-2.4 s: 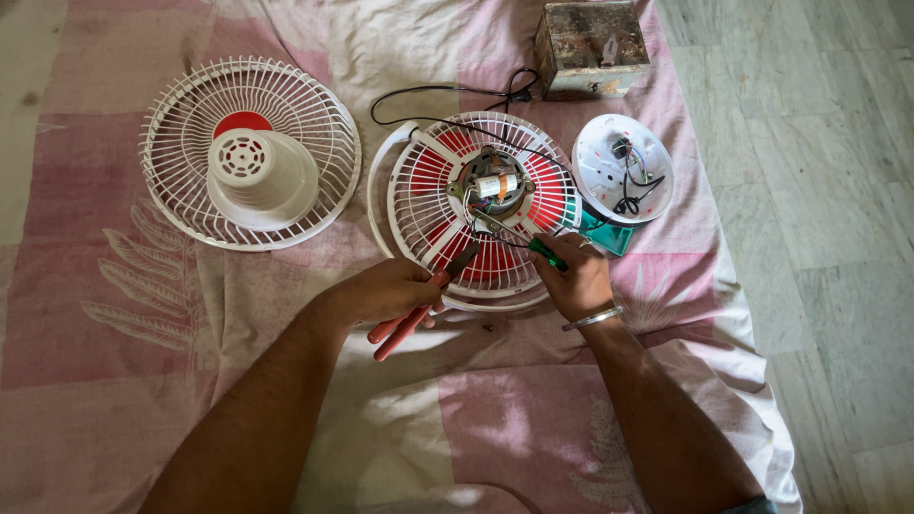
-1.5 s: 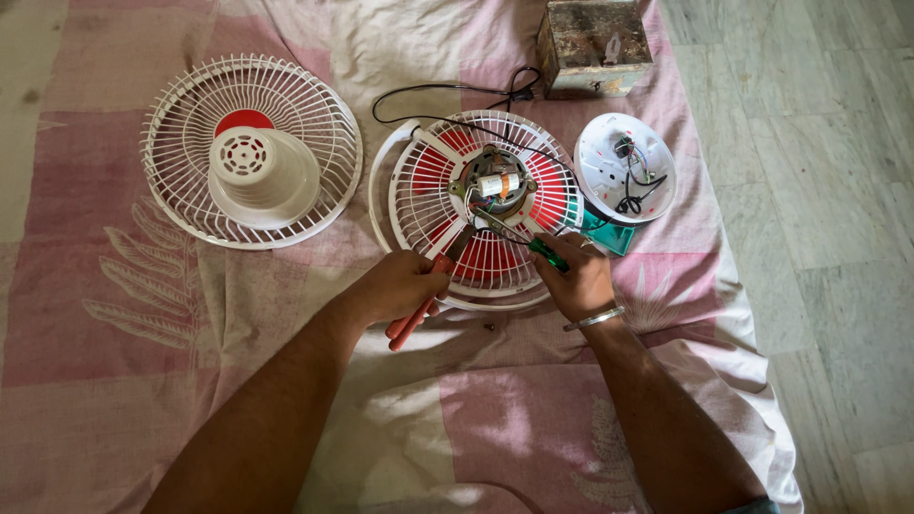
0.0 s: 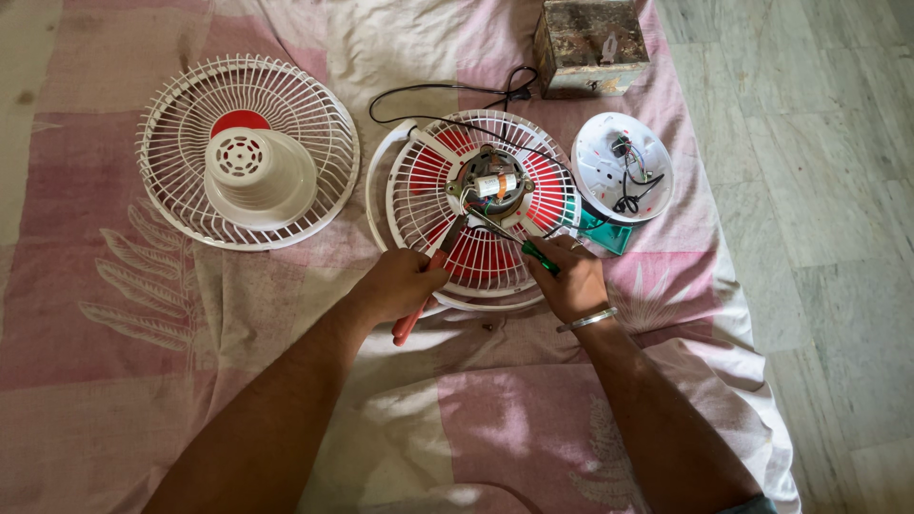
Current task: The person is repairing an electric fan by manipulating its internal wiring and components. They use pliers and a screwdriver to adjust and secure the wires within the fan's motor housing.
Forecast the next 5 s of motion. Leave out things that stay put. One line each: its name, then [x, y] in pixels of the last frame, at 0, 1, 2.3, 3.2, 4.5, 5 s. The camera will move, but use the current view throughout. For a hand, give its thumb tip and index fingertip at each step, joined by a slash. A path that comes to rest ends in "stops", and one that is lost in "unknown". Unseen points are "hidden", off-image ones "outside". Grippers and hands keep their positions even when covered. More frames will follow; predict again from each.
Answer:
red-handled pliers: [430, 276] [426, 277] [433, 291] [446, 284] [446, 273] [446, 275]
left hand: [443, 276]/[435, 290] [435, 277]/[428, 295] [442, 296]/[434, 312] [457, 282]/[452, 300] [452, 269]/[454, 291] [449, 267]/[457, 290]

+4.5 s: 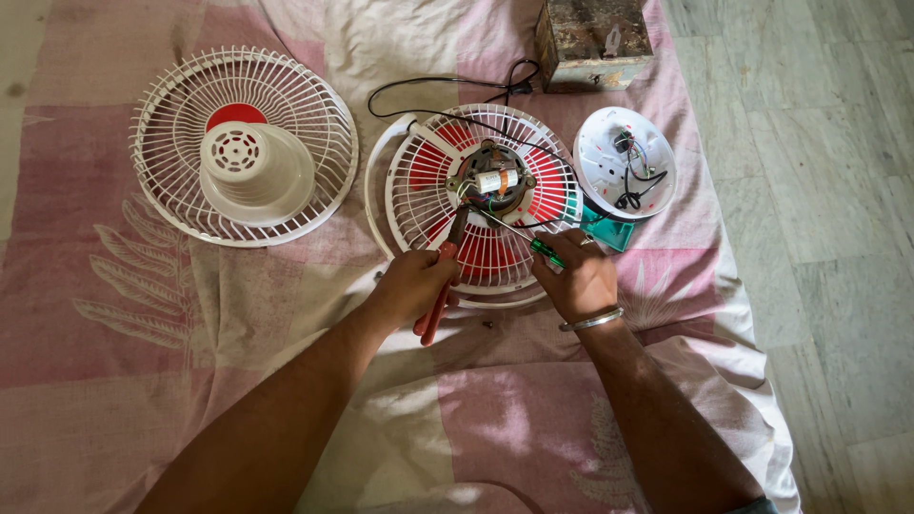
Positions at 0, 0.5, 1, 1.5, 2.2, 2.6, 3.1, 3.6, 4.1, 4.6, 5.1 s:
red-handled pliers: [446, 268] [446, 270] [445, 270] [435, 279] [420, 271] [429, 273] [434, 267] [436, 268] [437, 267] [434, 268] [433, 278]
left hand: [452, 264]/[454, 286] [449, 262]/[457, 286] [451, 262]/[454, 286] [452, 263]/[444, 291] [432, 262]/[422, 291] [442, 262]/[427, 298] [445, 264]/[439, 282] [446, 269]/[440, 284] [447, 268]/[445, 280] [448, 261]/[441, 283] [445, 272]/[434, 297]

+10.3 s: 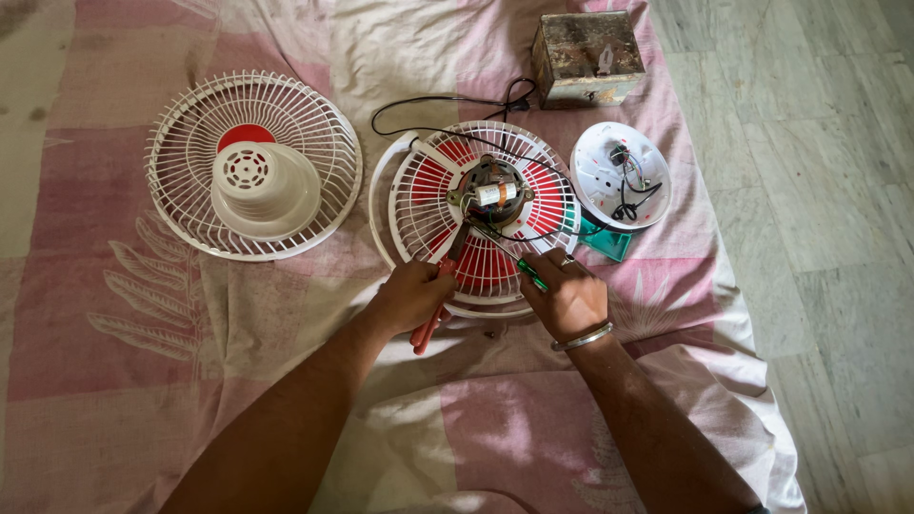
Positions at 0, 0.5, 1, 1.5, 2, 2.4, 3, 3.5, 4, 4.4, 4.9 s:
red-handled pliers: [441, 283] [442, 283] [441, 281] [434, 283] [415, 269] [398, 254] [406, 259] [397, 245] [372, 249] [352, 248] [359, 275]
green-handled screwdriver: [520, 264] [514, 273] [523, 266] [571, 263] [594, 239] [566, 252] [543, 266] [611, 250] [598, 301] [601, 300] [602, 336]
left hand: [452, 281]/[449, 301] [454, 277]/[452, 299] [453, 275]/[448, 296] [445, 277]/[429, 308] [429, 261]/[418, 289] [412, 249]/[400, 273] [418, 259]/[402, 292] [411, 242]/[396, 275] [391, 236]/[370, 278] [365, 251]/[359, 258] [389, 272]/[354, 268]
right hand: [524, 275]/[525, 257] [523, 273]/[524, 257] [531, 270]/[535, 253] [571, 281]/[572, 253] [590, 255]/[588, 236] [569, 275]/[566, 270] [527, 276]/[534, 268] [601, 241]/[592, 251] [581, 285]/[598, 287] [580, 281]/[597, 283] [567, 248]/[587, 247]

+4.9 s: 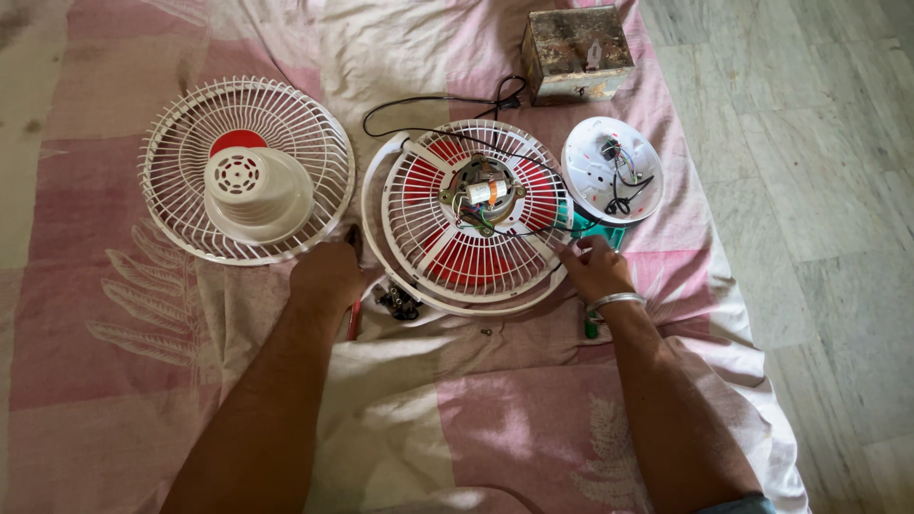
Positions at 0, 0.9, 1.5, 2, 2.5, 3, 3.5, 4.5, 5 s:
fan body with motor, white grille and red blades: [476, 211] [472, 212] [472, 211] [474, 213] [475, 209] [474, 204] [474, 205] [488, 208] [496, 213]
left hand: [382, 275]/[347, 272] [500, 409]/[498, 382] [505, 376]/[486, 320] [477, 317]/[443, 292] [428, 266]/[447, 270] [424, 256]/[448, 253] [427, 265]/[451, 260] [438, 274]/[464, 267] [442, 282]/[469, 274]
right hand: [560, 247]/[581, 245] [551, 239]/[543, 250] [556, 235]/[546, 245] [552, 239]/[542, 248] [621, 232]/[559, 235] [515, 271]/[506, 262] [484, 301]/[474, 277] [502, 256]/[477, 243] [514, 240]/[492, 222]

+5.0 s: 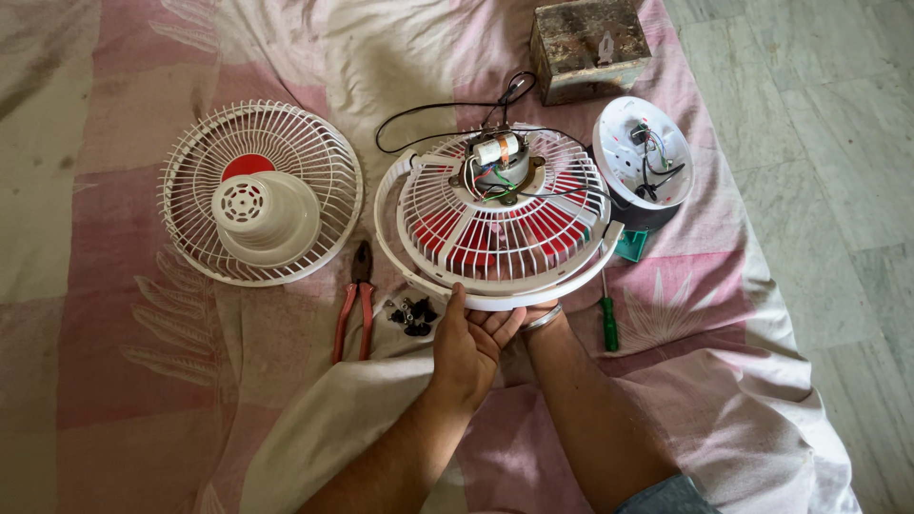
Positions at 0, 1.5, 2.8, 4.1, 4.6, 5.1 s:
left hand: [454, 287]/[483, 277] [452, 285]/[478, 276] [459, 294]/[492, 285] [501, 322]/[512, 236] stops
right hand: [531, 238]/[506, 222] [527, 244]/[503, 228] [526, 244]/[505, 225] [481, 275]/[481, 247] [483, 274]/[484, 247] [487, 270]/[487, 244]

